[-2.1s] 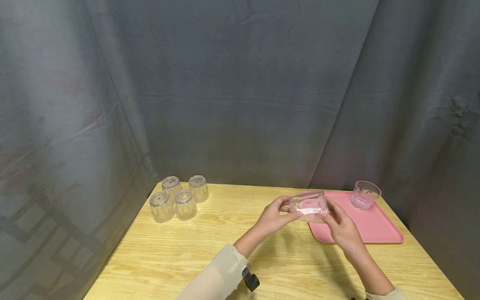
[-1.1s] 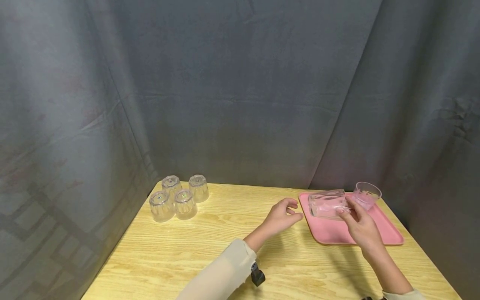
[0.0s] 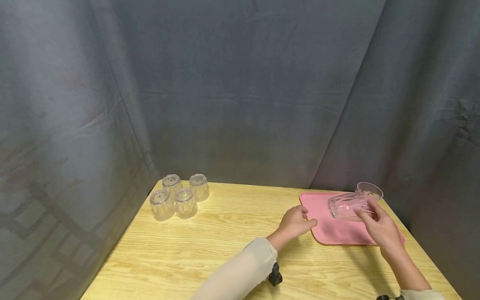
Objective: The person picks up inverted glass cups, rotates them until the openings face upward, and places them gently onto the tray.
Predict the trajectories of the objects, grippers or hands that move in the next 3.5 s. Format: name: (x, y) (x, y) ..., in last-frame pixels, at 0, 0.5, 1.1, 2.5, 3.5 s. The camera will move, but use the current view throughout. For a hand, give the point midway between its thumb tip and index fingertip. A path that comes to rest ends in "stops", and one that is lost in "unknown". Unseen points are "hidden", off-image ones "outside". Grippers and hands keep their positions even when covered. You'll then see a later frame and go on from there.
clear glass cup: (349, 207) (356, 209) (363, 212) (373, 216) (380, 218)
left hand: (317, 219) (320, 225) (319, 231) stops
right hand: (370, 204) (378, 207) (385, 210) (391, 211) (395, 213)

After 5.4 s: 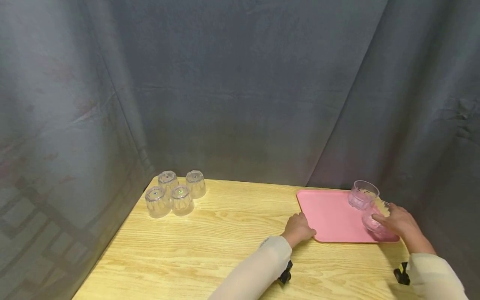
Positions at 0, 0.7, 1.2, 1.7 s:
left hand: (314, 228) (311, 229) (299, 231) (288, 226)

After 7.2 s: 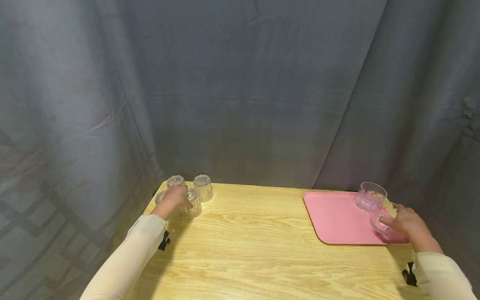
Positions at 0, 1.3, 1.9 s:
clear glass cup: (191, 203) (194, 204) (205, 199)
left hand: (189, 202) (190, 198) (200, 195)
right hand: (398, 217) (399, 215) (385, 207)

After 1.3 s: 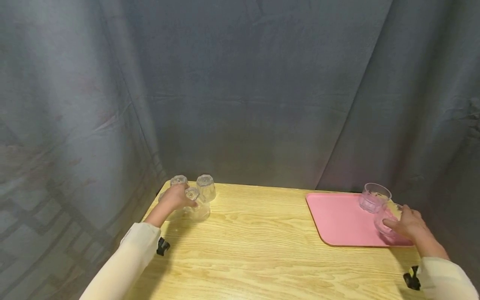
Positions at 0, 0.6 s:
clear glass cup: (197, 204) (208, 199)
left hand: (192, 198) (203, 195)
right hand: (403, 216) (389, 209)

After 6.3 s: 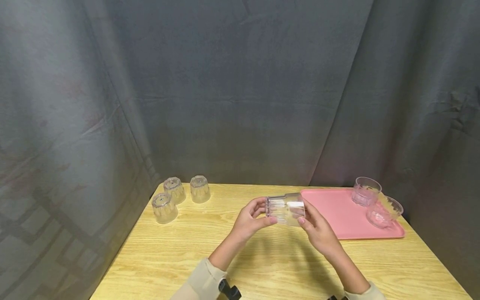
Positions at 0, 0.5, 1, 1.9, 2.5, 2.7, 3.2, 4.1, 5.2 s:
clear glass cup: (286, 208) (290, 207) (297, 205) (315, 198) (327, 192) (328, 191) (329, 192) (333, 193) (338, 193)
left hand: (276, 210) (282, 210) (291, 210) (308, 214) (314, 220) (317, 223) (320, 228) stops
right hand: (302, 208) (307, 207) (316, 202) (333, 195) (343, 189) (344, 188) stops

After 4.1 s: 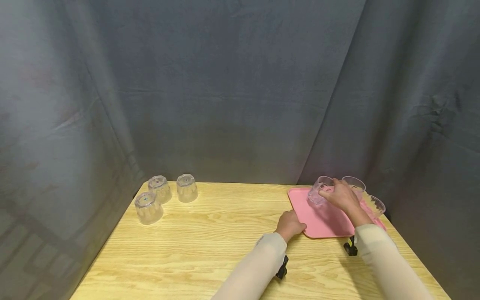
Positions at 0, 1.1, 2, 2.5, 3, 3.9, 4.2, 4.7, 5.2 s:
left hand: (306, 226) (305, 226) (306, 226) (306, 226) (304, 227) (297, 224) (290, 221) (278, 219) (267, 218)

